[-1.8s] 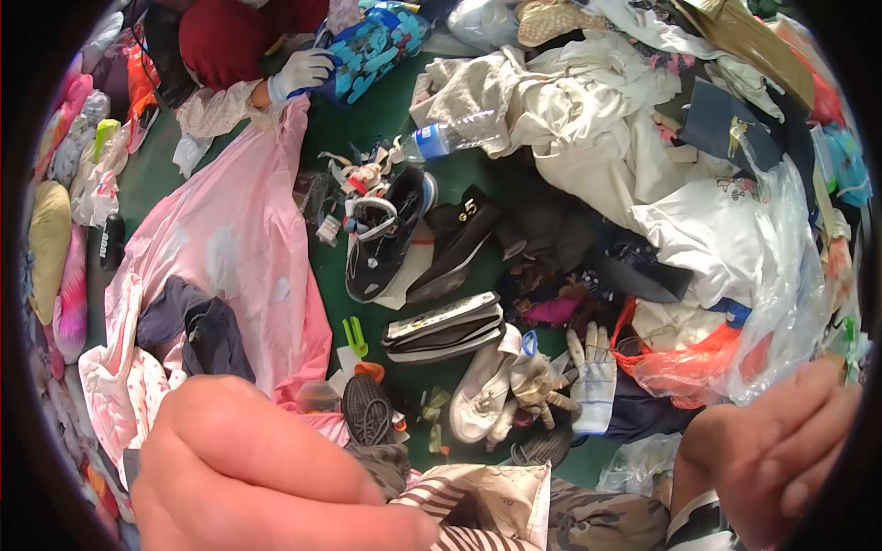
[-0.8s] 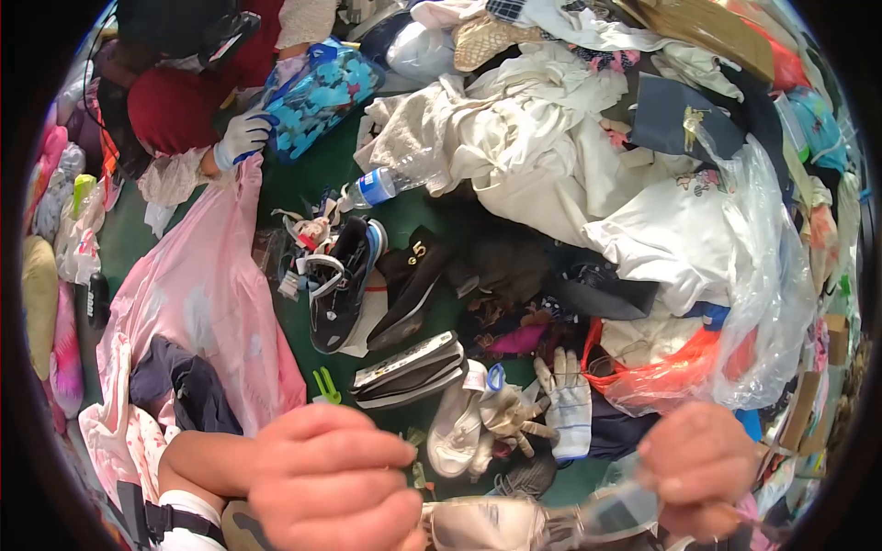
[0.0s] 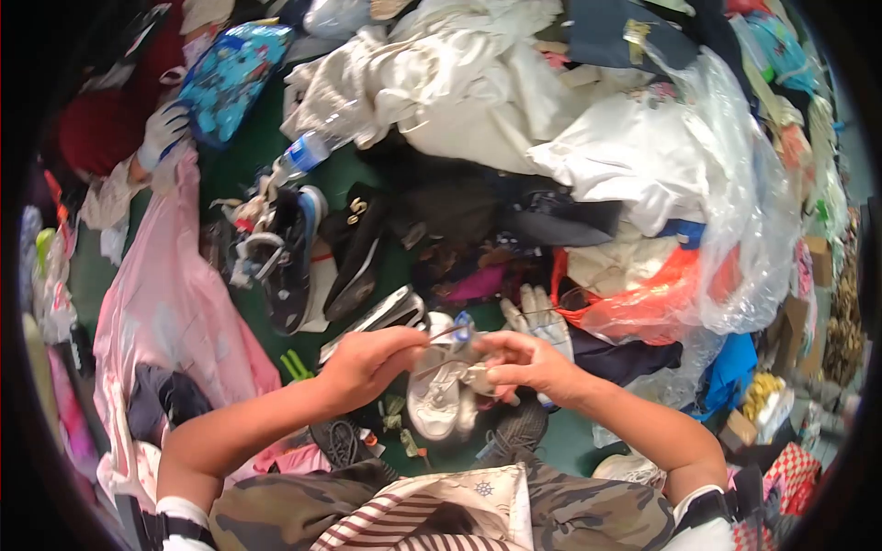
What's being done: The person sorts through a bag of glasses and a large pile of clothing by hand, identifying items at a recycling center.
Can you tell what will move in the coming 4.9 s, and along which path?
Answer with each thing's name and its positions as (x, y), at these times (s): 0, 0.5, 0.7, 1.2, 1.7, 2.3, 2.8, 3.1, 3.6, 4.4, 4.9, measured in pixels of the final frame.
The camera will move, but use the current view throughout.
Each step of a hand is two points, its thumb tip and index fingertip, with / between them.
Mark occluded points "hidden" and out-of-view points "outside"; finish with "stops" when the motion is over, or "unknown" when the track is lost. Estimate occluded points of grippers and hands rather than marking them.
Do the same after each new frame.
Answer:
thin metal-framed glasses: (458, 344) (445, 364) (445, 364) (485, 345) hidden hidden hidden hidden (493, 349) stops
black and white zippered pouch: (375, 322) (375, 322) (375, 322) (381, 330) (381, 334) (392, 331) (396, 339) (387, 342) stops
gold-framed tinted glasses: hidden hidden hidden hidden hidden hidden (406, 293) (397, 294) (401, 309) (358, 265) (242, 537)
left hand: (416, 351)/(423, 344) (430, 359)/(430, 345) (426, 356)/(423, 347) (369, 341)/(362, 314) (359, 340)/(358, 322) (363, 333)/(361, 318) (364, 341)/(363, 321) (359, 319)/(356, 283) (353, 302)/(360, 291) (267, 245)/(294, 241) (141, 516)/(149, 426)
right hand: (492, 374)/(477, 349) (473, 377)/(466, 358) (474, 359)/(461, 354) (511, 338)/(515, 332) (424, 338)/(428, 334) (425, 329)/(409, 316) (442, 291)/(442, 289) (440, 308)/(447, 305) (438, 292)/(430, 292) (465, 229)/(461, 211) outside/(700, 531)

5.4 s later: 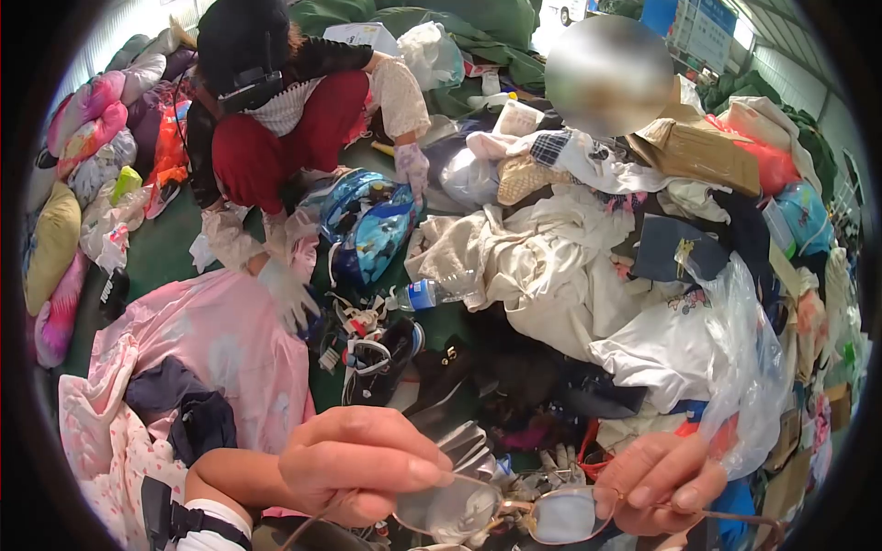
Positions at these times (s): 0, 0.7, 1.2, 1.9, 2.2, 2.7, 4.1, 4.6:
left hand: (384, 514)/(425, 460) outside outside (383, 287)/(469, 294) (386, 292)/(467, 305) (511, 267)/(562, 289) (670, 241)/(735, 288) (621, 222)/(693, 260)

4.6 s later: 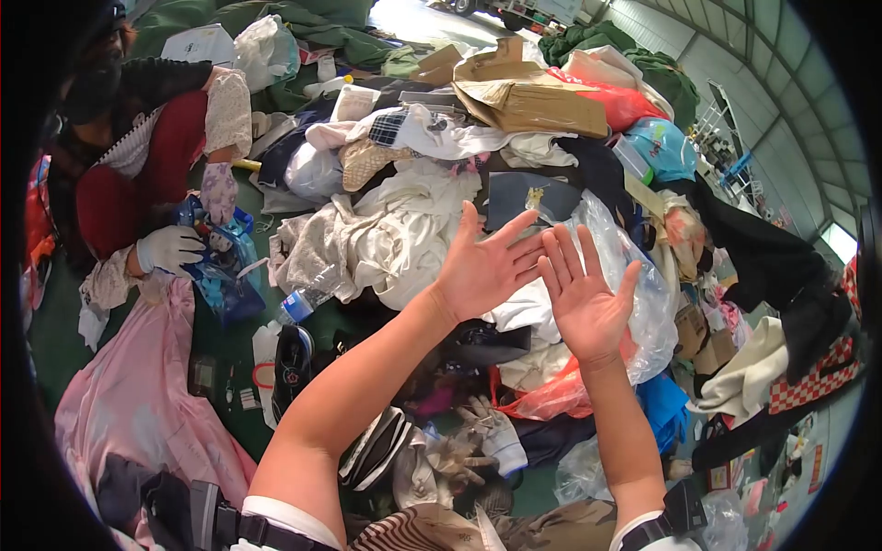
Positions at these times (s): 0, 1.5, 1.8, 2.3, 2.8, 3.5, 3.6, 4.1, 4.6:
left hand: (464, 199)/(540, 216) (408, 154)/(498, 156) (421, 161)/(504, 171) (590, 220)/(605, 150) outside/(730, 494) (500, 539)/(482, 544) (494, 525)/(469, 531) (474, 543)/(435, 550) (522, 537)/outside
right hand: (641, 258)/(583, 227) (565, 272)/(515, 260) (575, 267)/(519, 248) (678, 276)/(646, 255) (744, 333)/(716, 324) (775, 499)/(776, 480) (775, 499)/(768, 488) (721, 488)/(749, 431) (718, 494)/(727, 462)

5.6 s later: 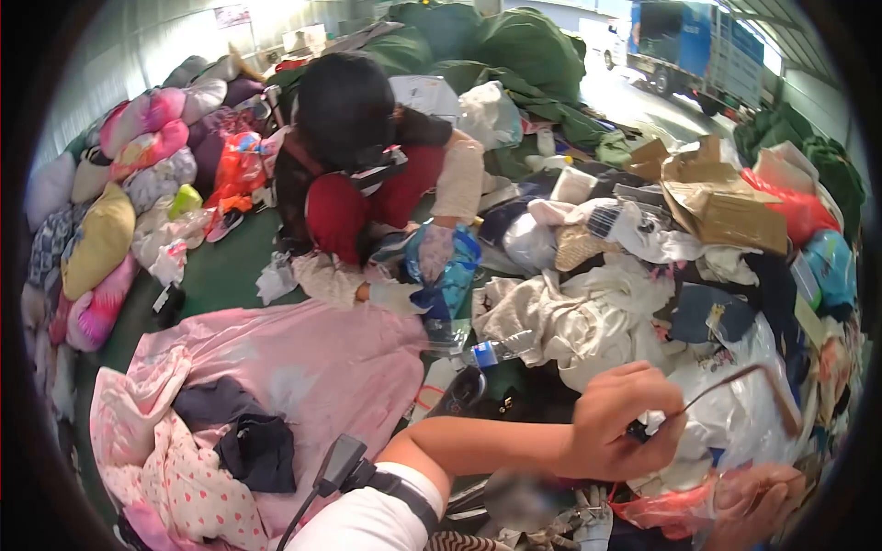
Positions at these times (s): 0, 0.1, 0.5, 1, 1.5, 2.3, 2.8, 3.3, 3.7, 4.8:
gold-framed tinted glasses: (675, 441) (697, 407) (700, 394) (679, 402) (697, 437) (748, 454) (741, 453) (735, 456) (735, 461) (719, 465)
dark wire-rimmed glasses: hidden hidden hidden hidden (660, 483) (752, 500) (776, 499) hidden hidden hidden
left hand: (671, 412)/(680, 403) (686, 381)/(687, 370) (695, 354)/(688, 355) (674, 356)/(674, 355) (699, 402)/(699, 406) (740, 414)/(740, 418) (733, 416)/(732, 420) (738, 422)/(736, 428) (728, 423)/(729, 428) (716, 428)/(712, 435)
right hand: (759, 499)/(775, 464) (782, 448)/(770, 448) (743, 425)/(732, 429) (653, 486)/(654, 473) (670, 487)/(673, 484) (758, 523)/(760, 521) unknown

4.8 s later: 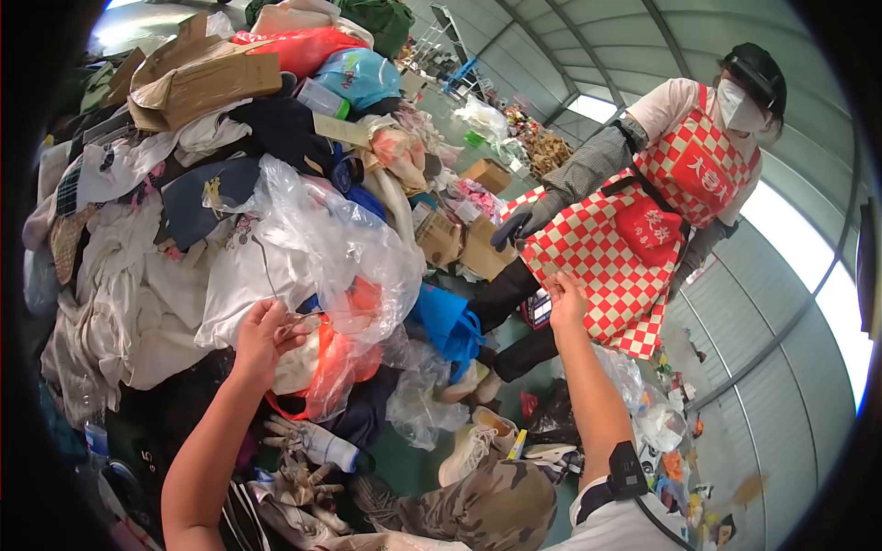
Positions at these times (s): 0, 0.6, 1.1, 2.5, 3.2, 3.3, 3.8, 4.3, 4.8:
gold-framed tinted glasses: (320, 322) (224, 357) (222, 433) (310, 420) (312, 424) (311, 424) (310, 434) (305, 445) (305, 438)
dark wire-rimmed glasses: (549, 271) (385, 320) (312, 414) (337, 410) stops
left hand: (278, 301)/(283, 308) (181, 320)/(187, 322) (182, 396)/(186, 398) (278, 400)/(283, 404) (282, 409)/(285, 414) (281, 411)/(284, 417) (286, 410)/(288, 416) (273, 424)/(276, 430) (273, 426)/(275, 430)
right hand: (559, 274)/(565, 272) (410, 327)/(409, 319) (333, 398)/(333, 392) (363, 403)/(366, 398) (360, 402)/(363, 397) stops

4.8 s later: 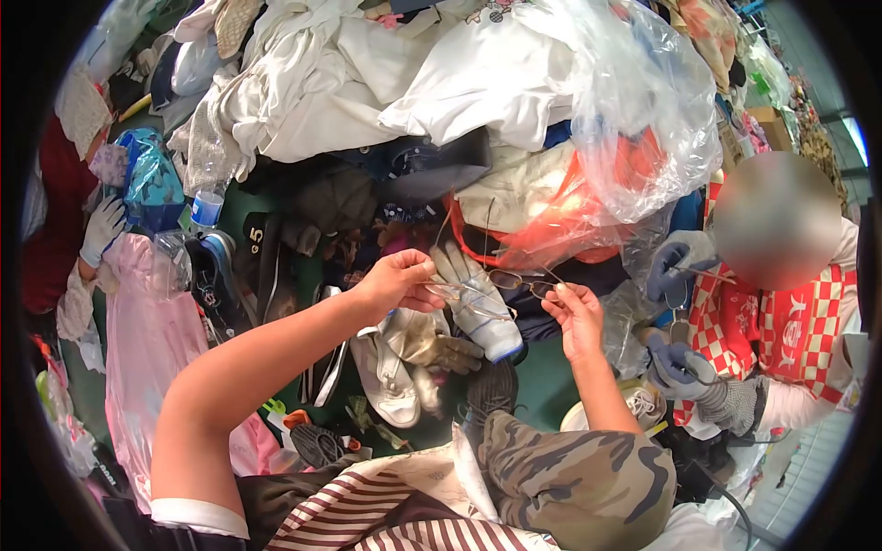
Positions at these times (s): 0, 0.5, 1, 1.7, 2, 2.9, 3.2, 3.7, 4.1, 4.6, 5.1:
gold-framed tinted glasses: (466, 299) (458, 281) (475, 279) (521, 302) (542, 334) (567, 355) (568, 357) (533, 352) (516, 323) (507, 306) (504, 299)
dark wire-rimmed glasses: (524, 284) (534, 282) (541, 286) (555, 284) (544, 287) (543, 286) (542, 287) (564, 275) (602, 268) (562, 265) (564, 263)
left hand: (434, 263)/(433, 270) (427, 258)/(428, 263) (431, 271)/(433, 272) (477, 282)/(480, 279) (533, 303)/(531, 311) (548, 327)/(546, 337) (552, 327)/(548, 335) (503, 328)/(500, 336) (479, 305)/(480, 308) (451, 285)/(457, 293) (451, 281)/(455, 289)
right hand: (564, 288)/(565, 285) (561, 290)/(569, 287) (566, 293)/(573, 291) (585, 296)/(590, 296) (581, 292)/(582, 290) (577, 290)/(578, 289) (578, 290)/(580, 288) (601, 282)/(603, 283) (643, 282)/(645, 281) (610, 272)/(611, 268) (612, 269)/(612, 266)

